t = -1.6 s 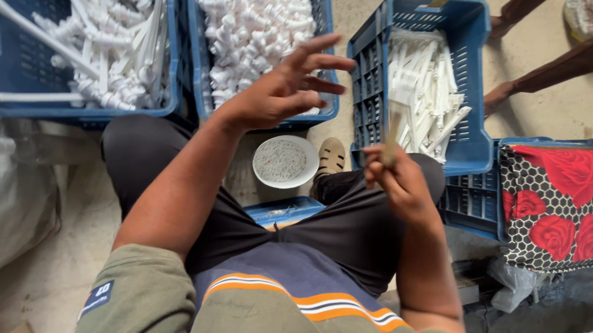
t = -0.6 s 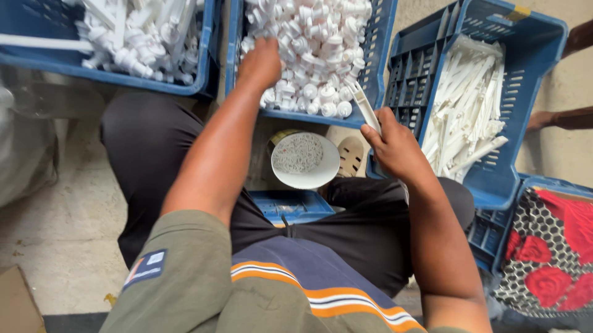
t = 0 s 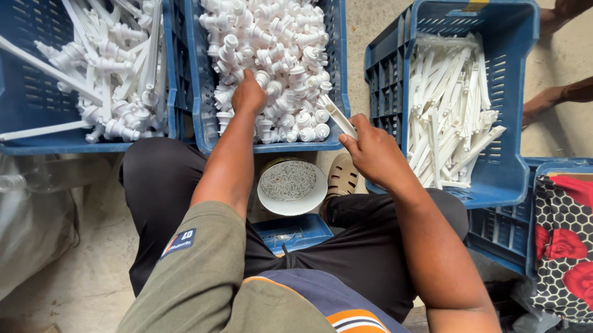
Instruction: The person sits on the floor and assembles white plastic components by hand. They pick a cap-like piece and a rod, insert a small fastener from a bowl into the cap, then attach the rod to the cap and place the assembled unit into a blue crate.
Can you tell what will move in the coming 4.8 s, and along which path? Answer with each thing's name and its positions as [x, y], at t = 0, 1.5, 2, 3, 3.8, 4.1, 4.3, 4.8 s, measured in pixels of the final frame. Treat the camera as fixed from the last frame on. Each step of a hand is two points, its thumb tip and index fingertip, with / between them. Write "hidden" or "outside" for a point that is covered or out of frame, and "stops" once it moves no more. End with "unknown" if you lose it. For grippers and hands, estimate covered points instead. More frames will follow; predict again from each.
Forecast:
white plastic rod: [361, 143] [351, 170] [347, 163] [338, 160] [342, 167] [348, 170] stops
white plastic cap: hidden [300, 126] [302, 123] [300, 122] [307, 125] [311, 123] [312, 123] [315, 128]
left hand: [263, 92]/[248, 78] [306, 138]/[317, 119] [313, 140]/[321, 116] [314, 140]/[317, 117] [320, 139]/[314, 117] [321, 137]/[313, 111] [322, 135]/[313, 109] [322, 142]/[315, 122]
right hand: [342, 136]/[354, 128] [336, 149]/[329, 139] [326, 151]/[332, 137] [321, 152]/[324, 122] [318, 149]/[321, 115] [317, 139]/[321, 118] [317, 136]/[322, 119] [320, 139]/[333, 128]

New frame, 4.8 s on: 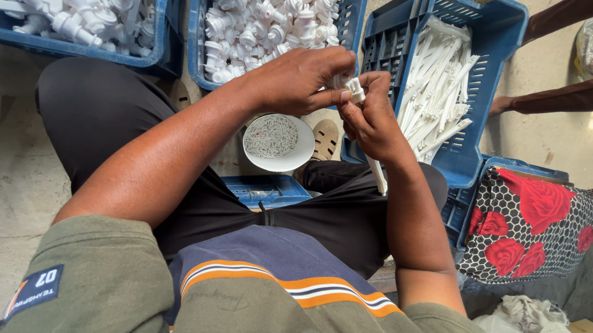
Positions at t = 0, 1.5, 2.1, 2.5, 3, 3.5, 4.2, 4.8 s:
white plastic rod: [369, 137] [371, 125] [375, 117] [377, 119] [372, 129] stops
white plastic cap: [341, 83] [352, 71] [359, 68] [361, 69] [354, 76] [358, 75] [364, 74] [366, 83]
small white pin: hidden hidden hidden hidden [355, 115] [356, 88] [357, 82] [362, 90]
left hand: [350, 100]/[344, 77] [343, 81]/[355, 59] [349, 76]/[361, 50] [353, 79]/[366, 52] [347, 89]/[355, 65] [351, 91]/[356, 61] [360, 94]/[358, 60] [357, 93]/[361, 67]
right hand: [342, 98]/[357, 89] [292, 142]/[297, 142] [270, 139]/[276, 122] [288, 145]/[282, 135] [358, 122]/[357, 109] [360, 94]/[362, 90] [358, 88]/[363, 84] [358, 94]/[357, 84]

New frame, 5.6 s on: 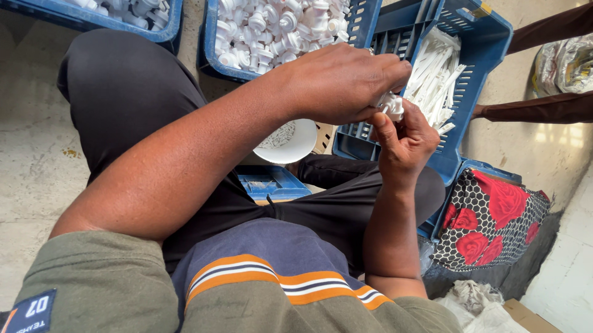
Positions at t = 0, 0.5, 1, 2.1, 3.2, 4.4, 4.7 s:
white plastic rod: [392, 131] [395, 121] [390, 118] outside stops
white plastic cap: [385, 102] [384, 101] [379, 103] outside stops
white plastic rod: hidden hidden hidden hidden hidden [395, 135] [409, 124]
left hand: [381, 117]/[393, 82] [382, 116]/[402, 83] [380, 120]/[401, 88] outside outside [361, 54]/[389, 26] [272, 22]/[285, 6]
right hand: [377, 116]/[387, 97] [377, 114]/[395, 96] [383, 115]/[395, 104] [451, 124]/[451, 119] [401, 130]/[402, 125] [394, 119]/[388, 109] [407, 108]/[408, 95]

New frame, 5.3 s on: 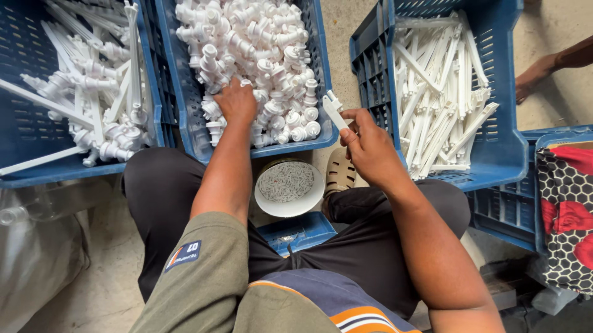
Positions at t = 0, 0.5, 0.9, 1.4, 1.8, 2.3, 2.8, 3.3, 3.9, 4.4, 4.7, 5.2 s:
white plastic rod: [354, 139] [349, 149] [342, 155] [336, 153] [336, 156] [335, 167] [335, 172] [328, 169] [330, 173] [332, 177] [333, 179] [337, 177]
white plastic cap: hidden [253, 79] [266, 118] [266, 120] [268, 120] [282, 136] [285, 142] [286, 146] [290, 143] [292, 144] [295, 143] [301, 140]
left hand: [249, 93]/[247, 89] [267, 85]/[249, 71] [278, 127]/[257, 103] [288, 139]/[271, 109] [289, 137]/[276, 107] [299, 154]/[298, 126] [303, 158]/[300, 136] [305, 161]/[301, 141] [305, 157]/[292, 127] [303, 153]/[288, 125] [303, 153]/[294, 129] [298, 156]/[297, 133]
right hand: [342, 128]/[343, 115] [336, 138]/[335, 121] [328, 146]/[326, 127] [325, 147]/[322, 129] [323, 149]/[321, 129] [322, 162]/[320, 139] [313, 167]/[313, 144] [314, 163]/[315, 146] [305, 161]/[299, 132] [302, 155]/[304, 137] [303, 153]/[308, 137] [309, 150]/[321, 137]

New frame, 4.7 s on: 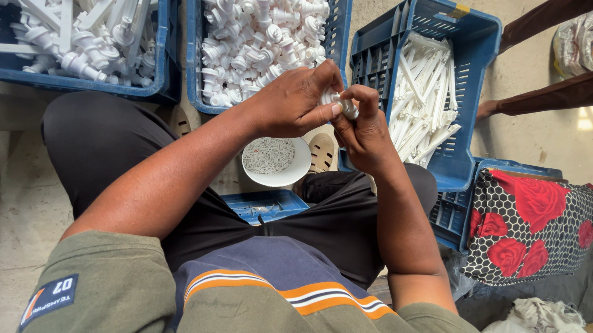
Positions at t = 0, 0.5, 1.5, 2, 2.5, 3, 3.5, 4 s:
white plastic rod: [360, 143] [360, 144] [358, 143] [352, 142] [350, 138] [352, 132] [351, 135] [354, 140]
white plastic cap: [332, 99] [333, 99] [330, 96] [328, 91] [331, 89] [338, 88] [333, 90] [334, 94]
small white pin: hidden hidden hidden hidden hidden hidden [275, 172] [341, 102]
left hand: [339, 110]/[334, 84] [331, 113]/[334, 90] [335, 111]/[335, 86] [334, 102]/[335, 79] [337, 97]/[340, 71] [340, 97]/[343, 73] [336, 103]/[339, 76] [340, 115]/[341, 80]
right hand: [333, 112]/[346, 96] [335, 112]/[350, 102] [332, 109]/[347, 100] [341, 121]/[369, 101] [281, 150]/[272, 147] [252, 148]/[264, 135] [294, 178]/[284, 170] [346, 111]/[348, 106]

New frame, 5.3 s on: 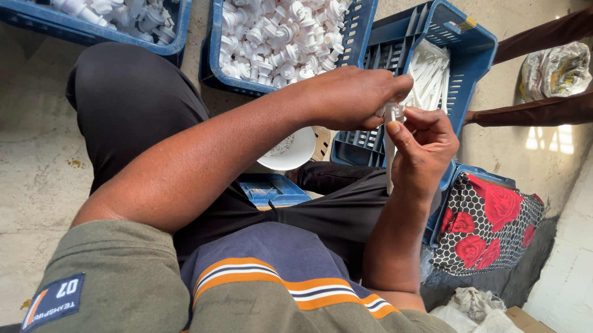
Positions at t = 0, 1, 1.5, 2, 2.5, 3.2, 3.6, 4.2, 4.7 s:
white plastic rod: [390, 150] [387, 150] [400, 130] [397, 131] [399, 129] outside outside stops
white plastic cap: [387, 111] [387, 116] [385, 110] [380, 119] [382, 121] hidden hidden outside outside
small white pin: [393, 116] [391, 123] [387, 122] [383, 128] [384, 128] hidden hidden hidden hidden
left hand: [383, 123]/[396, 93] [379, 129]/[395, 99] [381, 126]/[397, 95] [373, 129]/[391, 102] [376, 135]/[398, 100] outside outside [273, 46]/[277, 17] [271, 37]/[276, 21]
right hand: [394, 124]/[409, 116] [388, 129]/[410, 146] [382, 123]/[394, 104] [378, 129]/[388, 111] [381, 127]/[390, 117] [430, 103]/[447, 86] [421, 110]/[410, 101] [400, 116]/[403, 100] [377, 104]/[384, 98]

